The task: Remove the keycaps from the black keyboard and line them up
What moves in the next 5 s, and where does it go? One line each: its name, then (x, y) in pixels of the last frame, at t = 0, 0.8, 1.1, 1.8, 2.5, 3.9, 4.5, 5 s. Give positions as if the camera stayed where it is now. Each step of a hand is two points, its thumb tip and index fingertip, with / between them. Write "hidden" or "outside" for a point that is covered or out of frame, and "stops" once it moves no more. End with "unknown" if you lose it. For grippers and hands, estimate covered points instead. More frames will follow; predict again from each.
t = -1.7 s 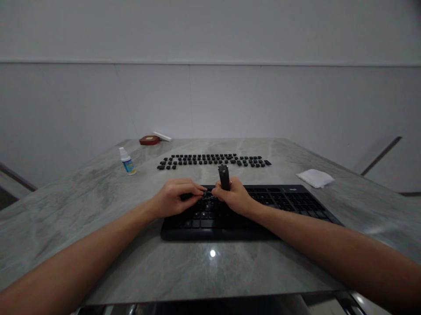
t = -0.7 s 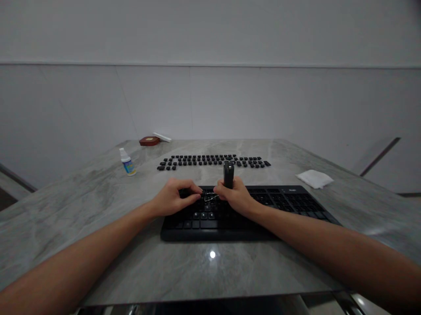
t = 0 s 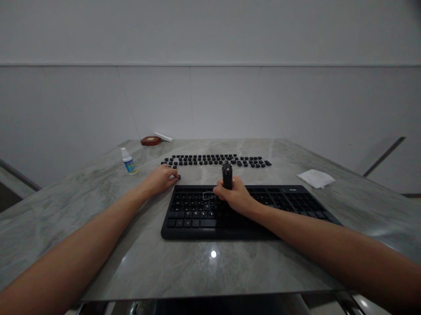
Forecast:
black keycap puller tool: (227, 176) (227, 177) (227, 177) (226, 177) (225, 177) (223, 180) (223, 183) (222, 183)
small black keycap: (179, 177) (179, 173) (179, 171) (180, 169) (181, 167) (174, 167) (178, 164) (180, 164)
left hand: (177, 179)/(178, 180) (177, 176)/(184, 173) (177, 177)/(182, 176) (176, 176)/(183, 173) (172, 179)/(183, 170) (169, 170)/(174, 162) (179, 165)/(180, 160) (180, 165)/(180, 165)

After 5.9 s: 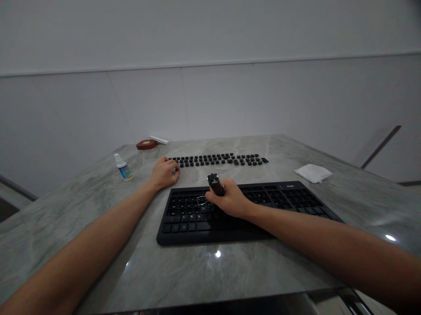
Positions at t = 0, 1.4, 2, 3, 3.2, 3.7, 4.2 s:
left hand: (178, 172)/(179, 172) (175, 171)/(176, 169) (179, 172)/(179, 168) (172, 170)/(176, 167) stops

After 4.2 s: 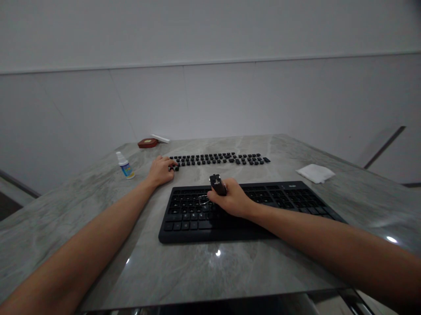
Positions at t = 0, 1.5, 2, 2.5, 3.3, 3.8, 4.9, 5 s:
black keycap puller tool: (218, 186) (218, 186) (218, 186) (214, 197) (212, 226) (215, 229) (204, 201) (205, 199)
left hand: (171, 170)/(177, 166) (173, 170)/(180, 167) (176, 170)/(180, 168) (189, 173)/(194, 173) (204, 210)/(208, 213) (201, 207)/(206, 211) (204, 203)/(206, 207) (204, 202)/(206, 205)
right hand: (210, 195)/(224, 199) (211, 195)/(224, 199) (210, 195)/(225, 200) (210, 203)/(215, 202) (217, 212)/(207, 208) (216, 215)/(207, 211) (216, 206)/(208, 200) (215, 204)/(209, 199)

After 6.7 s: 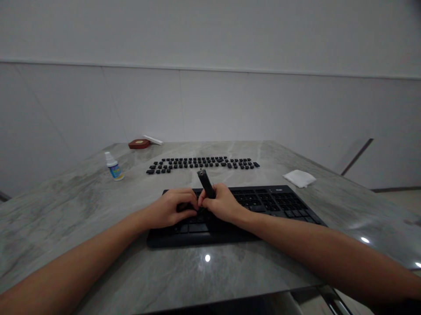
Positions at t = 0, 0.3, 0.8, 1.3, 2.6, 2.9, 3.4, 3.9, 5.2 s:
black keycap puller tool: (207, 185) (206, 185) (205, 186) (218, 186) (210, 194) (210, 194) (210, 192) (211, 193) (220, 184)
small black keycap: hidden hidden hidden hidden hidden hidden (197, 210) (198, 210) (181, 187)
left hand: (196, 212)/(198, 213) (198, 214)/(200, 218) (198, 213)/(197, 219) (195, 209)/(198, 215) (198, 214)/(199, 216) (192, 213)/(197, 209) (189, 209)/(195, 210) (193, 213)/(202, 216) (184, 192)/(190, 192)
right hand: (204, 204)/(198, 207) (204, 204)/(198, 208) (204, 205)/(198, 211) (198, 205)/(199, 214) (202, 206)/(213, 210) (203, 207)/(212, 210) (203, 207)/(213, 210) (203, 207)/(213, 210) (207, 198)/(218, 205)

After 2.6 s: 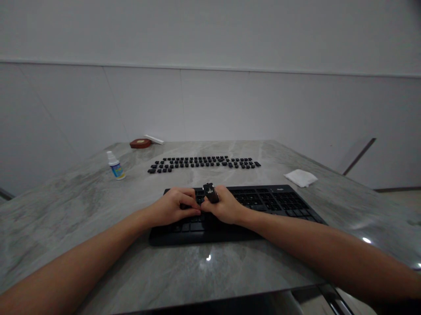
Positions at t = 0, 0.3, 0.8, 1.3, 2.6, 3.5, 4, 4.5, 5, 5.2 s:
black keycap puller tool: (211, 193) (211, 193) (211, 191) (213, 192) (222, 183) stops
small black keycap: hidden hidden (198, 209) (200, 209) (183, 186) (179, 171) (179, 171) (176, 170) stops
left hand: (200, 213)/(200, 215) (194, 212)/(198, 208) (190, 207)/(197, 209) (195, 212)/(203, 215) (186, 191)/(191, 191) (181, 171)/(181, 173) (178, 172)/(181, 166) (174, 171)/(178, 160) stops
right hand: (204, 205)/(214, 209) (204, 206)/(214, 209) (204, 206)/(214, 209) (204, 206)/(215, 209) (209, 197)/(219, 204) (208, 196)/(221, 201) stops

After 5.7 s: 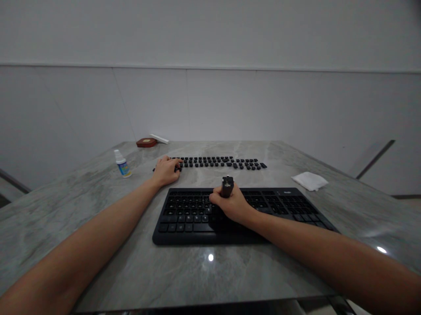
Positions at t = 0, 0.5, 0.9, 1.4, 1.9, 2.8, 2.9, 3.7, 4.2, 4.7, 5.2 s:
left hand: (178, 171)/(183, 162) (165, 164)/(172, 157) (177, 170)/(183, 165) (184, 172)/(185, 170) (182, 172)/(186, 170) (180, 171)/(183, 168) (179, 170)/(182, 167) (173, 170)/(180, 163) (174, 170)/(181, 164) stops

